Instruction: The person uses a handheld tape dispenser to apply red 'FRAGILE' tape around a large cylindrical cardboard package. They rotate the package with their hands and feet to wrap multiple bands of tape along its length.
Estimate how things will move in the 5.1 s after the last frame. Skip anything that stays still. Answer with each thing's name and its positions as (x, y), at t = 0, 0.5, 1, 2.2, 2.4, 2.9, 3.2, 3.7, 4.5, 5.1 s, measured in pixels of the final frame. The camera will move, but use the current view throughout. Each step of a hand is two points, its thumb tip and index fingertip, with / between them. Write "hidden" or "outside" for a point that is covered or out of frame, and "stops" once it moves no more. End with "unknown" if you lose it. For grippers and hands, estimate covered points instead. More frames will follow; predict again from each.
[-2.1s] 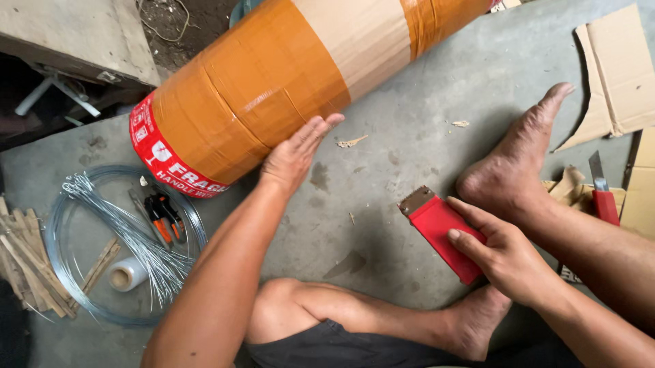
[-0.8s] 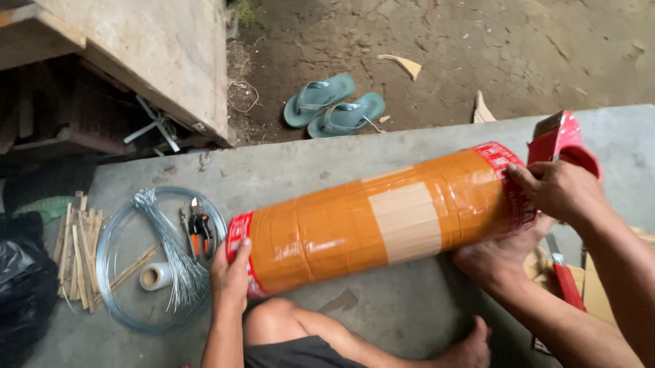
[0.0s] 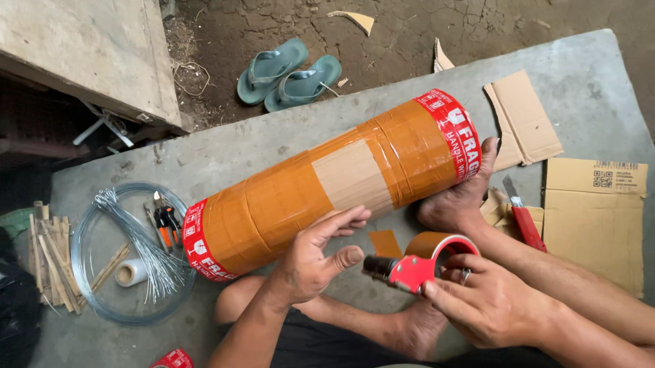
cylindrical taped cardboard package: (336, 184) (336, 184) (351, 167) (372, 160) (380, 161) (384, 167) (381, 167) (358, 156) (304, 137) (293, 141)
red tape dispenser with brown tape: (422, 266) (423, 264) (478, 163) (455, 176) (455, 224) (442, 246) (437, 226) (442, 200) (256, 220) (299, 214)
left hand: (355, 256)/(357, 213) (377, 226)/(376, 226) (366, 116)/(356, 120) (368, 188)/(385, 121) (378, 204)/(392, 126) (382, 206)/(391, 126) (382, 204)/(390, 123) (360, 171)/(347, 106) (341, 175)/(313, 99) (340, 172)/(308, 98)
right hand: (451, 310)/(427, 285) (419, 318)/(426, 263) (404, 223)/(414, 179) (413, 236)/(422, 192) (436, 271)/(451, 223) (425, 292)/(440, 251) (415, 273)/(427, 233) (409, 250)/(422, 210) (375, 157)/(379, 123) (395, 215)/(404, 177)

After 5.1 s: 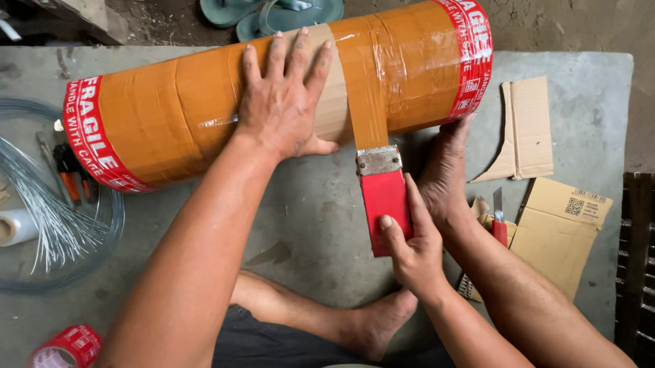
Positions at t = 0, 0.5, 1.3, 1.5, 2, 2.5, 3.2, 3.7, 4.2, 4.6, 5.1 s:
cylindrical taped cardboard package: (287, 92) (289, 94) (292, 81) (291, 82) (279, 90) (302, 84) (300, 160) (303, 156) (330, 154) (343, 142) (351, 143)
red tape dispenser with brown tape: (385, 202) (435, 178) (471, 106) (476, 106) (398, 169) (322, 195) (322, 195) (404, 200) (544, 247) (446, 304) (405, 269)
left hand: (332, 150)/(325, 41) (328, 150)/(323, 36) (407, 7)/(364, 9) outside/(368, 17) (472, 90)/(464, 10) (63, 101)/(63, 107) (86, 129)/(89, 140) (279, 196)/(244, 123) (343, 209)/(332, 115) (341, 197)/(333, 105) (344, 192)/(336, 99)
right hand: (385, 218)/(406, 178) (369, 198)/(393, 160) (362, 191)/(390, 151) (360, 189)/(389, 150) (357, 187)/(383, 148) (394, 166)/(435, 133) (462, 108)/(468, 132) (369, 161)/(414, 114) (384, 180)/(406, 144) (372, 314)/(409, 259) (362, 295)/(388, 251)

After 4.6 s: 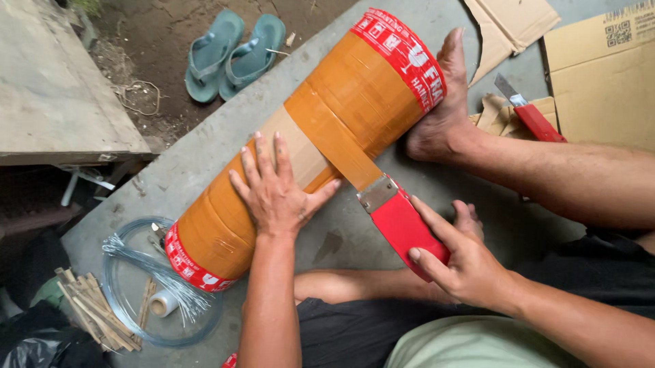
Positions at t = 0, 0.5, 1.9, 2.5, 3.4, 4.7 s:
cylindrical taped cardboard package: (305, 148) (311, 144) (255, 132) (245, 142) (243, 134) (273, 181)
red tape dispenser with brown tape: (404, 227) (400, 209) (211, 201) (310, 183) (361, 247) (320, 294)
left hand: (337, 184)/(277, 133) (336, 179)/(276, 127) (300, 142)/(235, 78) (305, 137)/(239, 87) (304, 145)/(314, 98) (290, 213)/(244, 183)
right hand: (409, 253)/(409, 195) (410, 240)/(410, 193) (302, 91)/(290, 70) (374, 163)/(372, 123) (391, 208)/(388, 192) (405, 275)/(389, 224)

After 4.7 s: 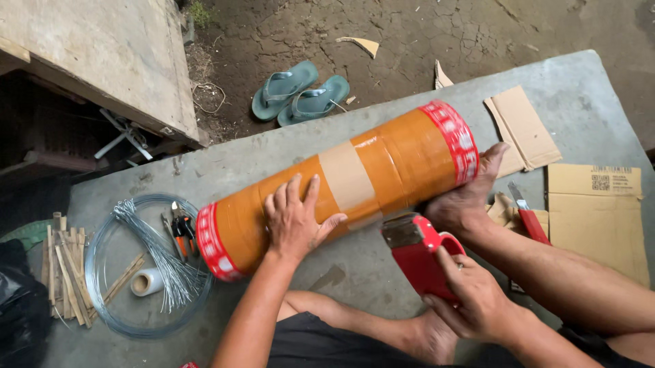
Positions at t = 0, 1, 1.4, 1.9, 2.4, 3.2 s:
cylindrical taped cardboard package: (340, 186) (341, 184) (347, 178) (353, 169) (354, 171) (365, 177)
red tape dispenser with brown tape: (424, 256) (397, 306) (386, 245) (382, 221) (387, 221) (400, 271)
left hand: (343, 216)/(316, 178) (368, 263)/(371, 263) (354, 167)/(352, 168) (359, 150)/(357, 148) (343, 151)/(337, 118) (356, 226)/(378, 159)
right hand: (429, 299)/(437, 249) (418, 347)/(405, 297) (390, 276)/(400, 226) (382, 240)/(393, 198) (390, 242)/(399, 198) (403, 300)/(414, 257)

